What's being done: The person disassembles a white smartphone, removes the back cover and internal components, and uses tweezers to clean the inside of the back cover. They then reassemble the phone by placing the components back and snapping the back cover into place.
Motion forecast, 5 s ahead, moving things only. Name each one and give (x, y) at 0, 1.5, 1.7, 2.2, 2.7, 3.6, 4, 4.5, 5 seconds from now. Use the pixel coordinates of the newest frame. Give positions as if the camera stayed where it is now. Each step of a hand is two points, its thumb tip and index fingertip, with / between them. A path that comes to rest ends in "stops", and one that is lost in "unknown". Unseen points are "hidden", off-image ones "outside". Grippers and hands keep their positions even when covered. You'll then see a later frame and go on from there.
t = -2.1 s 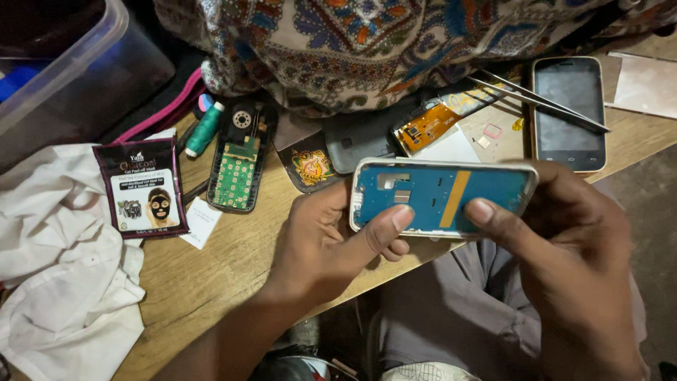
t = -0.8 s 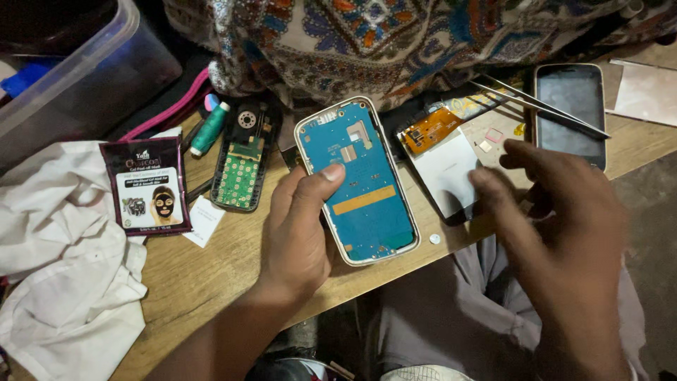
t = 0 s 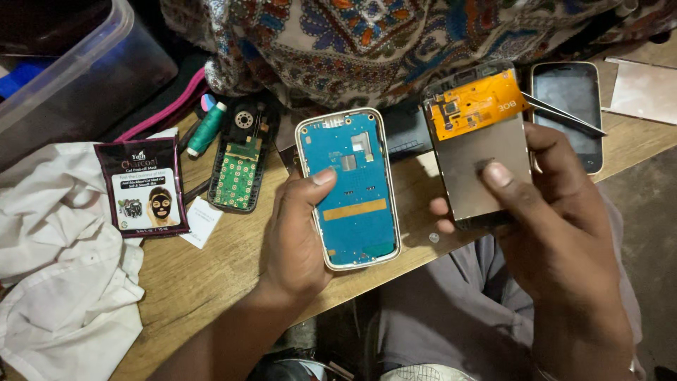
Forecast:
white phone body with blue circuit board: (348, 189) (391, 204) (394, 202) (395, 197) (397, 202) (397, 203) (398, 203) (399, 202) (391, 203)
phone display panel with orange flex cable: (481, 148) (429, 173) (431, 177) (426, 190) (438, 180) (430, 177) (435, 169) (428, 183) (405, 184)
left hand: (319, 171)/(350, 164) (384, 234)/(365, 127) (391, 231)/(368, 121) (396, 223)/(362, 119) (391, 231)/(368, 123) (397, 233)/(367, 121) (395, 232)/(366, 119) (390, 233)/(368, 123) (385, 223)/(355, 116)
right hand: (506, 168)/(493, 136) (451, 222)/(467, 183) (445, 219)/(465, 183) (440, 232)/(460, 193) (457, 215)/(474, 179) (449, 221)/(469, 185) (451, 216)/(468, 180) (446, 222)/(464, 184) (423, 243)/(420, 197)

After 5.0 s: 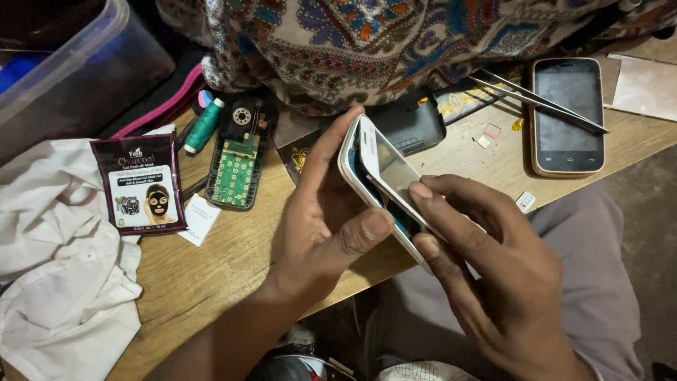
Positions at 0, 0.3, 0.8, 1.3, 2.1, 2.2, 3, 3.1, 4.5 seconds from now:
white phone body with blue circuit board: (387, 201) (386, 204) (385, 197) (429, 234) (420, 250) (418, 250) (421, 207) (419, 200) (400, 227)
phone display panel with orange flex cable: (402, 182) (401, 183) (388, 190) (432, 225) (422, 241) (421, 241) (424, 201) (422, 194) hidden
left hand: (380, 222)/(352, 113) (382, 230)/(354, 118) (375, 213)/(386, 183) (416, 266)/(412, 208) (417, 262)/(417, 223) (417, 263)/(415, 221) (396, 220)/(395, 193) (401, 218)/(393, 188) (413, 266)/(416, 177)
right hand: (420, 242)/(417, 195) (425, 250)/(413, 196) (402, 266)/(388, 214) (461, 245)/(493, 180) (448, 253)/(453, 222) (448, 252)/(452, 222) (474, 203)/(471, 180) (472, 202)/(468, 176) (427, 263)/(425, 221)

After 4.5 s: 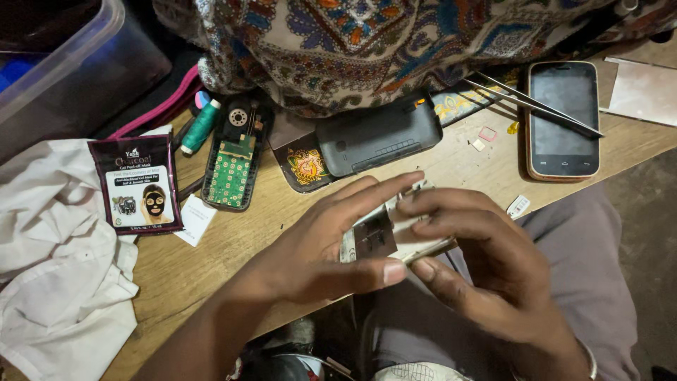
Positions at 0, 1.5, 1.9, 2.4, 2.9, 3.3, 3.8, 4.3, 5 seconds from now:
white phone body with blue circuit board: (394, 231) (349, 193) (358, 203) (370, 218) (372, 224) (365, 224) (351, 214) (344, 203) (346, 195)
phone display panel with orange flex cable: hidden hidden hidden hidden hidden hidden (357, 216) (356, 196) (403, 197)
metal tweezers: (536, 105) hidden (403, 220) hidden hidden hidden hidden (396, 244) (430, 283)
left hand: (404, 270)/(412, 179) (359, 200)/(361, 134) (369, 215)/(348, 105) (387, 261)/(376, 129) (386, 258)/(381, 139) (384, 257)/(374, 139) (362, 216)/(372, 118) (343, 206)/(351, 110) (319, 195)/(341, 116)
right hand: (421, 266)/(418, 225) (587, 211)/(563, 197) (433, 230)/(415, 227) (407, 249)/(395, 261) (406, 252)/(401, 257) (399, 255)/(395, 249) (372, 261)/(404, 188) (356, 274)/(373, 196) (399, 245)/(426, 202)

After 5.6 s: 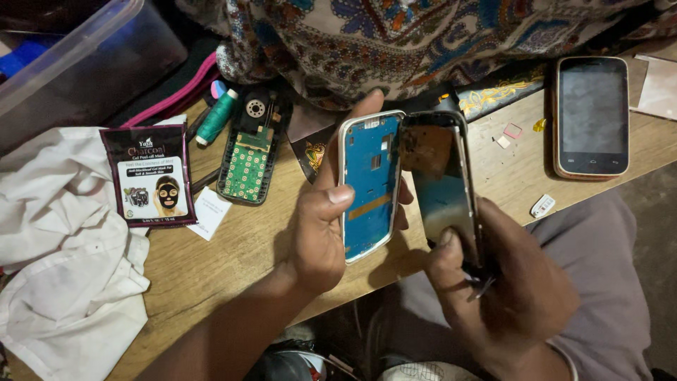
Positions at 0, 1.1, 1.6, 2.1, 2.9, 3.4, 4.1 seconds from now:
white phone body with blue circuit board: (370, 187) (384, 208) (408, 219) (414, 240) (422, 265) stops
phone display panel with orange flex cable: (442, 190) (448, 153) stops
metal tweezers: (482, 286) hidden (553, 242) (551, 245) (558, 214) (551, 217) (562, 242)
left hand: (351, 195)/(373, 99) (328, 193)/(401, 117) (374, 196)/(429, 140) (392, 209)/(457, 165) (416, 220)/(464, 193) (414, 217)/(463, 204) (410, 218)/(472, 201)
right hand: (447, 232)/(476, 201) (485, 194)/(503, 170) (540, 255)/(531, 236) (509, 234)/(528, 232) (512, 216)/(565, 185) (492, 220)/(561, 167) (481, 242)/(486, 213)

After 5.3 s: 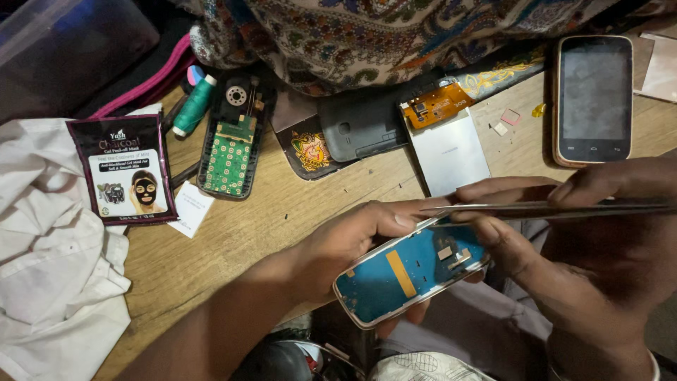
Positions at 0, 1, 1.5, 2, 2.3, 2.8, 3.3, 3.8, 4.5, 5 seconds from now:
white phone body with blue circuit board: (414, 269) (409, 257) (408, 256) (410, 260) (410, 258) (404, 262) (415, 257) (408, 256) (406, 252) (417, 227)
metal tweezers: (550, 211) (550, 210) (553, 216) (555, 218) (550, 203) (545, 227) (548, 219) (536, 220) (542, 213) (587, 180)
left hand: (403, 216)/(465, 223) (396, 214)/(454, 187) (393, 213)/(456, 190) (399, 217)/(464, 190) (398, 217)/(462, 190) (401, 215)/(465, 192) (401, 213)/(461, 189) (395, 210)/(454, 187) (392, 205)/(453, 179) (388, 211)/(441, 194)
right hand: (508, 229)/(497, 202) (489, 222)/(505, 201) (498, 229)/(492, 203) (484, 218)/(489, 201) (494, 209)/(499, 194) (483, 230)/(512, 197) (487, 219)/(484, 195) (479, 223)/(480, 190) (503, 214)/(487, 204) (549, 182)/(568, 171)

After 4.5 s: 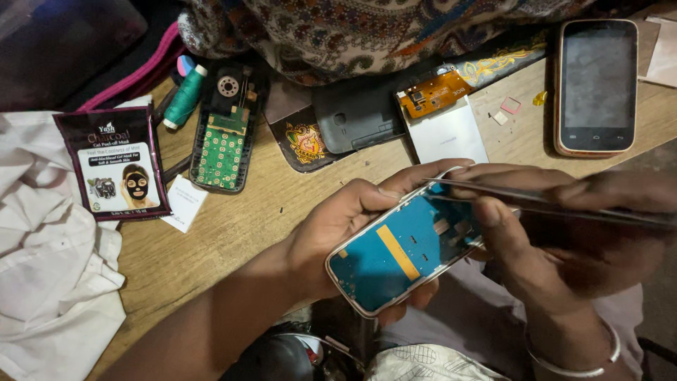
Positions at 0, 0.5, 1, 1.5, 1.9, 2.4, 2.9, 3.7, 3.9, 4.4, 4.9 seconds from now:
white phone body with blue circuit board: (408, 246) (420, 221) (420, 207) (380, 188) (386, 194) (394, 207) (345, 185) (337, 187) (337, 184) (334, 183) (324, 179)
metal tweezers: (552, 205) (602, 171) (607, 189) (579, 195) (569, 221) (549, 175) (543, 224) (472, 293) (467, 300) (472, 289) (518, 300)
left hand: (394, 198)/(458, 171) (390, 203)/(446, 186) (412, 207)/(408, 195) (384, 175)/(390, 170) (396, 181)/(401, 179) (406, 197)/(412, 181) (341, 171)/(376, 141) (318, 161)/(374, 147) (317, 159)/(369, 143) (313, 159)/(365, 140) (312, 169)/(320, 135)
right hand: (510, 207)/(493, 196) (561, 173)/(580, 162) (535, 173)/(553, 170) (520, 190)/(577, 172) (493, 188)/(557, 184) (506, 176)/(554, 152) (487, 230)/(554, 202) (423, 281)/(439, 256) (423, 279)/(451, 276) (421, 275)/(441, 248) (424, 280)/(467, 256)

